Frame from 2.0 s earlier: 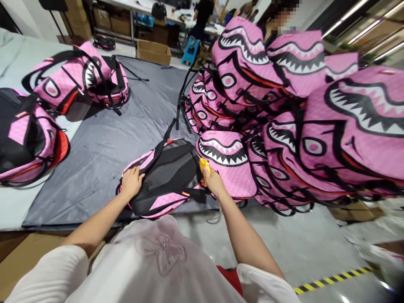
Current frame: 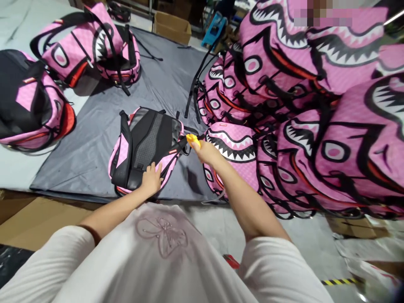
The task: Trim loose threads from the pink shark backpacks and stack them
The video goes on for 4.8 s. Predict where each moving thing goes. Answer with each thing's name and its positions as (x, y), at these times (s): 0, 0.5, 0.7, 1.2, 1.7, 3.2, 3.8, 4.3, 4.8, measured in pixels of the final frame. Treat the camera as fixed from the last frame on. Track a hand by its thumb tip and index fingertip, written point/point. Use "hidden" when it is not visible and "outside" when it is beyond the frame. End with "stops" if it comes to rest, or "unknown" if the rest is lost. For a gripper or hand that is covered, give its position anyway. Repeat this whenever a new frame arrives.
yellow thread trimming tool: (193, 141) (195, 137) (187, 185) (197, 171) (167, 193) (171, 190) (154, 207) (158, 211) (158, 209)
pink shark backpack: (148, 151) (148, 150) (150, 152) (152, 152) hidden (152, 146) (151, 145) stops
left hand: (163, 179)/(161, 164) (149, 165)/(154, 167) (145, 166)/(152, 170) (156, 170)/(153, 162) unknown
right hand: (191, 144)/(194, 151) (193, 140)/(194, 149) (192, 174)/(196, 183) (199, 171)/(201, 174) (167, 199)/(174, 199) (169, 195)/(174, 196) (154, 214)/(158, 216) stops

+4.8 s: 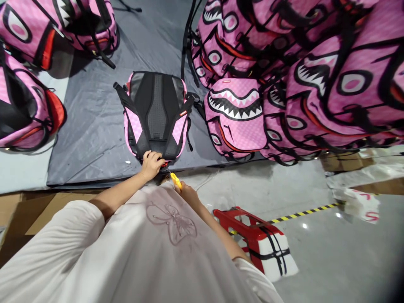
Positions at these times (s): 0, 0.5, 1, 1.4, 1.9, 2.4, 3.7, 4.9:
yellow thread trimming tool: (176, 181) (180, 184) (183, 186) (183, 185) (179, 185) (183, 187) (194, 182) hidden
pink shark backpack: (155, 117) (157, 117) (157, 116) (156, 115) (156, 114) (157, 115) (163, 109) (167, 133)
left hand: (162, 161)/(164, 163) (159, 159)/(158, 161) (163, 161)/(160, 161) (163, 155)/(161, 157) (162, 153)/(160, 157) (156, 159)/(156, 155) (156, 130)/(159, 123) (169, 131)/(171, 131)
right hand: (175, 186)/(178, 188) (179, 188)/(180, 191) (181, 191)/(182, 194) (182, 190)/(182, 193) (179, 190)/(179, 193) (182, 193)/(182, 195) (190, 188)/(186, 190) unknown

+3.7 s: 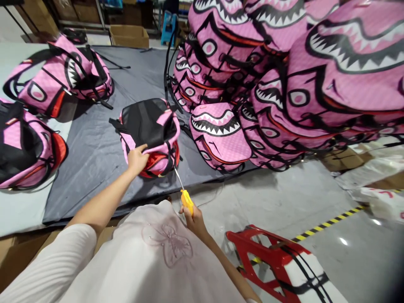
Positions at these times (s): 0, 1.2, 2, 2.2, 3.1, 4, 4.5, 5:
yellow thread trimming tool: (187, 200) hidden (179, 189) (178, 186) (172, 173) (181, 159) (184, 151) (185, 165)
pink shark backpack: (150, 137) (153, 157) (161, 162) (159, 158) (161, 154) (155, 146) stops
left hand: (146, 155)/(148, 149) (155, 155)/(157, 155) (164, 154)/(162, 156) (162, 151)/(160, 153) (157, 137)/(154, 140) (157, 135)/(160, 133) (150, 136)/(150, 133) (151, 147)/(154, 144)

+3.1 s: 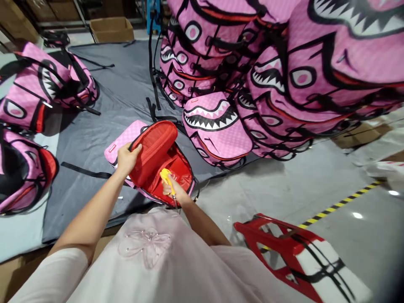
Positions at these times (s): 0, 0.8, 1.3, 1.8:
yellow thread trimming tool: (167, 178) (174, 162) (175, 154) (177, 169)
pink shark backpack: (150, 161) (143, 152) stops
left hand: (140, 145)/(138, 148) (141, 143)/(145, 139) (134, 145)/(134, 140) (136, 157)/(141, 151)
right hand: (170, 170)/(165, 181) (169, 169)/(177, 170) (172, 157)/(181, 164) (176, 168)/(182, 177)

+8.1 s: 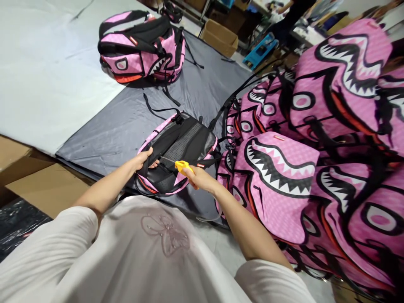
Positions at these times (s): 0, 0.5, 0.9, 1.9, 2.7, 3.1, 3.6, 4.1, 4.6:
yellow thread trimming tool: (183, 167) (181, 168) (172, 150) (179, 156) (169, 154) (177, 157) (176, 155) (169, 152) (170, 151)
pink shark backpack: (177, 154) (178, 154) (179, 153) (177, 152) (178, 153) (178, 152) (182, 151) (183, 148) (186, 148)
left hand: (152, 148)/(160, 160) (152, 147)/(160, 160) (156, 151)/(164, 164) (156, 152)/(163, 164) (158, 151)/(164, 164) (158, 150)/(164, 163) (165, 145)/(164, 152) (164, 148)/(161, 153) (165, 149)/(160, 155)
right hand: (183, 167)/(184, 173) (182, 168)/(181, 174) (170, 159)/(169, 154) (169, 160)/(172, 158) (166, 160)/(167, 156) (170, 160)/(172, 159) (174, 157)/(182, 151) (167, 156)/(163, 156) (165, 155)/(163, 158)

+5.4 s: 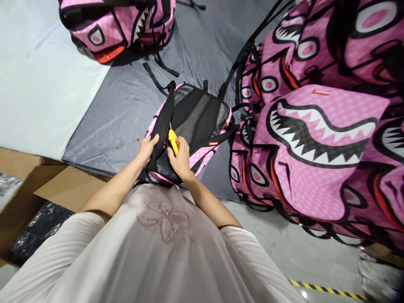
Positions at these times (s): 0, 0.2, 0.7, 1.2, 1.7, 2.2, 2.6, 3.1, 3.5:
yellow thread trimming tool: (173, 141) (176, 140) (185, 166) (243, 136) (259, 155) (264, 163) (232, 183) (193, 190) (190, 181)
pink shark backpack: (188, 133) (187, 134) (185, 136) (181, 139) (182, 138) stops
left hand: (160, 133)/(161, 140) (156, 132)/(159, 139) (153, 135)/(158, 139) (171, 145)/(166, 131) (196, 174)/(195, 157) (179, 154)/(181, 153) (194, 169)/(193, 156) (156, 144)/(157, 144) (149, 140)/(153, 142)
right hand: (172, 149)/(172, 141) (177, 149)/(177, 140) (190, 164)/(191, 165) (235, 148)/(237, 149) (248, 164)/(246, 166) (256, 169)/(248, 173) (232, 188)/(231, 186) (191, 199)/(201, 190) (189, 188)/(197, 179)

